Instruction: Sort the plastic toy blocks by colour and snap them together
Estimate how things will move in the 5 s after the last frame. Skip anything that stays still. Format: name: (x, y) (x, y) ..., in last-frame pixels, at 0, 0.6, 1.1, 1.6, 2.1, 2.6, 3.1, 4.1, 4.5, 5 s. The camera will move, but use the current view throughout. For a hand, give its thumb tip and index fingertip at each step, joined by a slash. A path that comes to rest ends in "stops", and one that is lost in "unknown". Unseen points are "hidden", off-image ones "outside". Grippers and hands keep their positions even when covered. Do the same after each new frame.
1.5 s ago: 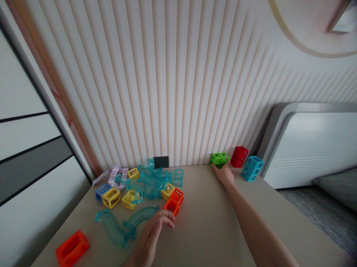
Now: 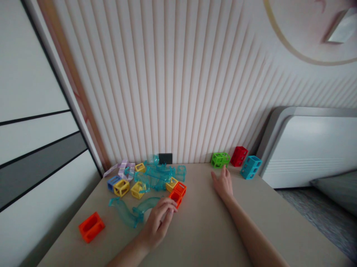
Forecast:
orange cube block: (176, 199) (174, 202) (172, 201) (172, 202) (172, 207) (180, 212) (179, 209) (179, 210) (179, 202) (179, 211)
orange cube block: (180, 189) (178, 190) (178, 191) (178, 193) (178, 193) (181, 191) (182, 192) (193, 188) (193, 187) (196, 191)
left hand: (171, 209)/(177, 214) (170, 209)/(174, 197) (171, 211)/(174, 205) (170, 209)/(173, 207) (168, 212)/(172, 210) (176, 209)/(180, 194) (176, 204)/(178, 187) (176, 206)/(181, 199) (175, 208)/(178, 204) (179, 212)/(175, 194)
right hand: (212, 172)/(223, 165) (183, 198)/(177, 190) (182, 201)/(176, 195) (179, 202)/(177, 195) (182, 197)/(181, 195) (180, 200)/(181, 193) (184, 199)/(180, 189) (197, 185)/(193, 182) stops

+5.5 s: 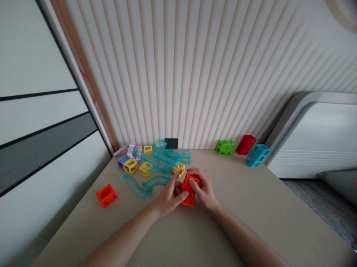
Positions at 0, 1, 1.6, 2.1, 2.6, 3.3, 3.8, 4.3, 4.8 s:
orange cube block: (188, 197) (182, 184) (182, 184) (182, 187) (182, 185) (182, 187) (181, 189) (182, 189) (190, 176)
orange cube block: (191, 184) (181, 172) (182, 170) (183, 173) (182, 171) (182, 174) (179, 179) (178, 180) (189, 167)
orange cube block: (107, 196) (107, 196) (107, 196) (107, 196) (107, 196) (107, 196) (107, 196) (109, 196) (152, 181)
left hand: (188, 193)/(183, 171) (179, 179)/(181, 173) (179, 180)/(181, 172) (176, 178)/(176, 179) (178, 180)/(180, 173) (179, 184)/(180, 173) (145, 199)/(149, 179) (109, 200)/(110, 189) (153, 187)/(151, 170)
right hand: (191, 178)/(188, 175) (187, 180)/(183, 171) (187, 177)/(182, 173) (189, 178)/(180, 181) (188, 179)/(181, 173) (187, 186)/(184, 177) (186, 192)/(182, 179) (185, 192)/(183, 179) (193, 177)/(193, 168)

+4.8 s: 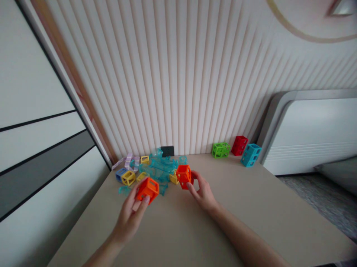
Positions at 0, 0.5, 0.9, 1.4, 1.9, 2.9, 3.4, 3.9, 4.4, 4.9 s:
orange cube block: (186, 182) (195, 173) (193, 174) (188, 178) (184, 184) (183, 190) (183, 193) stops
orange cube block: (184, 173) (198, 163) (197, 164) (191, 166) (186, 171) (185, 176) stops
orange cube block: (148, 191) (190, 198) (181, 193) (182, 198) (182, 198) (180, 205) (179, 208) stops
left hand: (148, 196)/(146, 180) (188, 200)/(188, 187) (178, 189)/(182, 186) (184, 195)/(186, 191) (184, 194)/(186, 187) (178, 191)/(188, 196) (176, 191)/(189, 198) (174, 191)/(189, 199) stops
right hand: (188, 183)/(188, 174) (200, 170)/(199, 167) (199, 171)/(195, 171) (194, 174)/(191, 173) (190, 178)/(186, 176) (190, 180)/(182, 187) (192, 181)/(181, 189) stops

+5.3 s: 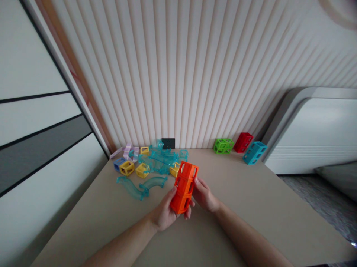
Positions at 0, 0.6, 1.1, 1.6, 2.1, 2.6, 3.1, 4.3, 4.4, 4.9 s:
orange cube block: (184, 188) (184, 183) (184, 184) (184, 183) (180, 177) (180, 175) (179, 176) (242, 159) (267, 165) (277, 171)
orange cube block: (187, 171) (187, 169) (186, 168) (186, 168) (181, 163) (181, 161) (180, 162) (252, 153) (277, 159) (286, 164)
orange cube block: (180, 204) (183, 197) (183, 197) (183, 197) (180, 191) (179, 188) (179, 188) (234, 164) (260, 171) (269, 176)
left hand: (176, 186)/(191, 194) (183, 187)/(187, 179) (183, 187)/(186, 178) (182, 187)/(187, 179) (173, 180)/(180, 171) (176, 181)/(173, 168) (174, 180)/(172, 168) (175, 182)/(178, 181) (177, 183)/(180, 183) (180, 188)/(181, 194)
right hand: (193, 177)/(182, 185) (191, 175)/(184, 176) (190, 175)/(183, 177) (189, 176)/(183, 176) (184, 178)/(182, 170) (184, 180)/(179, 174) (182, 183)/(184, 167) (235, 164)/(243, 160) (258, 168)/(269, 167) (267, 172)/(278, 171)

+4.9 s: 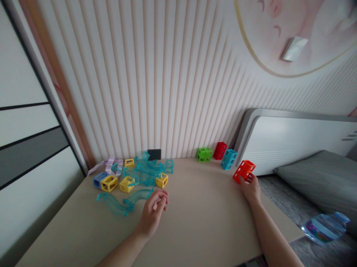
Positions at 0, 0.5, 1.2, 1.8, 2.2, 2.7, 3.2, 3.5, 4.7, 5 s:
yellow cube block: (162, 180) (162, 180) (156, 182) (161, 181) (164, 181) (166, 180) (168, 178) (169, 180) (171, 183) (172, 183)
yellow cube block: (127, 185) (127, 185) (127, 185) (127, 185) (129, 184) (132, 182) stops
left hand: (166, 196)/(168, 202) (176, 213)/(179, 216) (164, 209)/(171, 209) (111, 181)/(118, 176) (126, 183)/(126, 183) (135, 186)/(132, 182) (133, 184)/(137, 181) (132, 187)/(137, 180) (132, 185)/(139, 177) (134, 185)/(139, 179)
right hand: (239, 175)/(247, 173) (235, 181)/(250, 177) (162, 183)/(157, 181) (163, 183)/(160, 174) (167, 181)/(163, 169) (169, 178)/(165, 169) (174, 173)/(170, 169) (175, 172)/(171, 168) (175, 172)/(170, 178) (177, 172)/(171, 178)

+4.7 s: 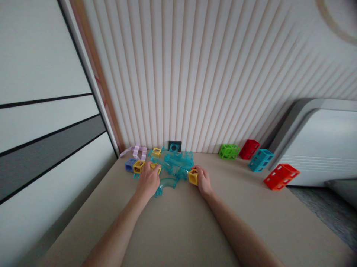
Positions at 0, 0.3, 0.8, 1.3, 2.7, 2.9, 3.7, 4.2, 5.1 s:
yellow cube block: (156, 169) (157, 170) (157, 172) (158, 173) (159, 172) (159, 172) (161, 170) (159, 170) (184, 193)
left hand: (155, 172)/(160, 166) (156, 172)/(160, 167) (160, 173)/(160, 170) (159, 173)/(159, 160) (162, 171)/(160, 167) (160, 171)/(160, 167) (162, 173)/(163, 170) (163, 172)/(159, 165) (183, 187)/(184, 181)
right hand: (197, 166)/(191, 171) (198, 166)/(192, 171) (197, 166)/(191, 171) (197, 166)/(192, 171) (196, 166)/(190, 171) (195, 166)/(189, 171) (194, 166)/(188, 171) (195, 166)/(189, 171) (202, 171)/(196, 168)

